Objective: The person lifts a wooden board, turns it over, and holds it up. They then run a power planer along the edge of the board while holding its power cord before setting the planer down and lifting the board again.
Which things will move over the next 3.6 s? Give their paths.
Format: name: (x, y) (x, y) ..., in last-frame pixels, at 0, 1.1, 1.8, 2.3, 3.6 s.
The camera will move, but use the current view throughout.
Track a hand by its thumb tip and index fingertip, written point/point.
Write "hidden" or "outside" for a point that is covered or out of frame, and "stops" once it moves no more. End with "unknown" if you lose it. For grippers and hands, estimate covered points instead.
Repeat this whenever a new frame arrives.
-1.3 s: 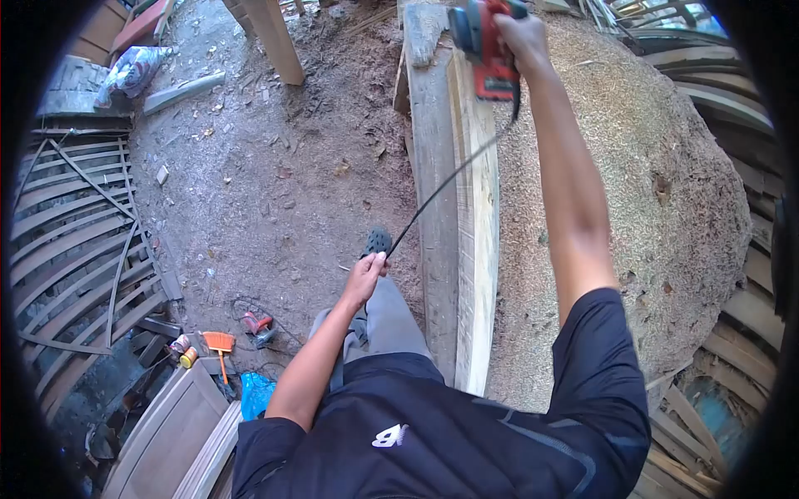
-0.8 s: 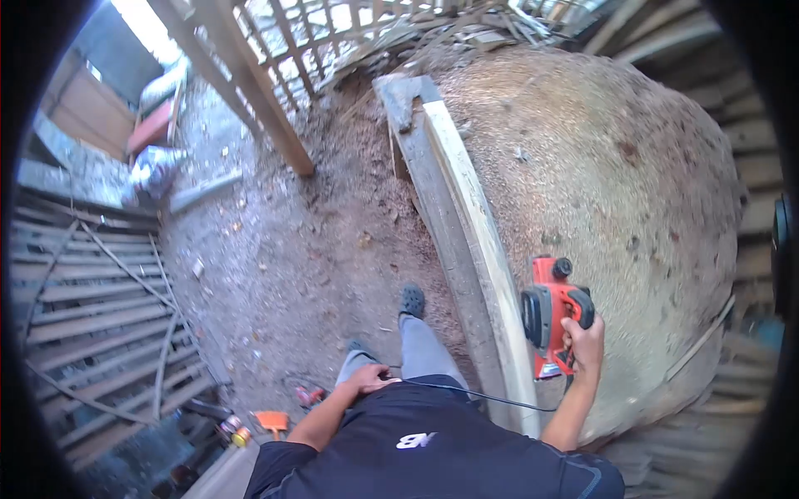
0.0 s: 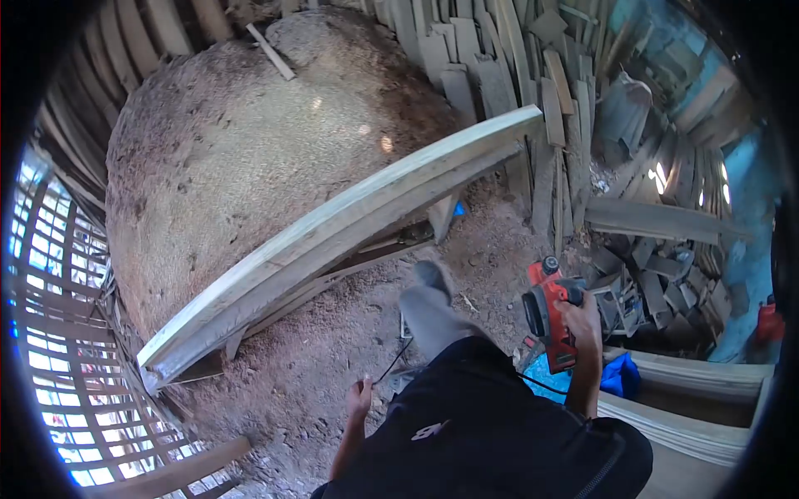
red power planer: (551, 313) (593, 182) (476, 242) (472, 243) hidden
black planer power cord: (395, 361) hidden (495, 268) (495, 268) hidden
left hand: (368, 377)/(371, 385) (500, 292)/(489, 293) (573, 272)/(556, 297) (567, 272)/(551, 294) (516, 439)/(517, 441)
right hand: (558, 301)/(561, 296) (595, 182)/(588, 176) (485, 244)/(476, 240) (486, 240)/(477, 235) (372, 334)/(372, 343)

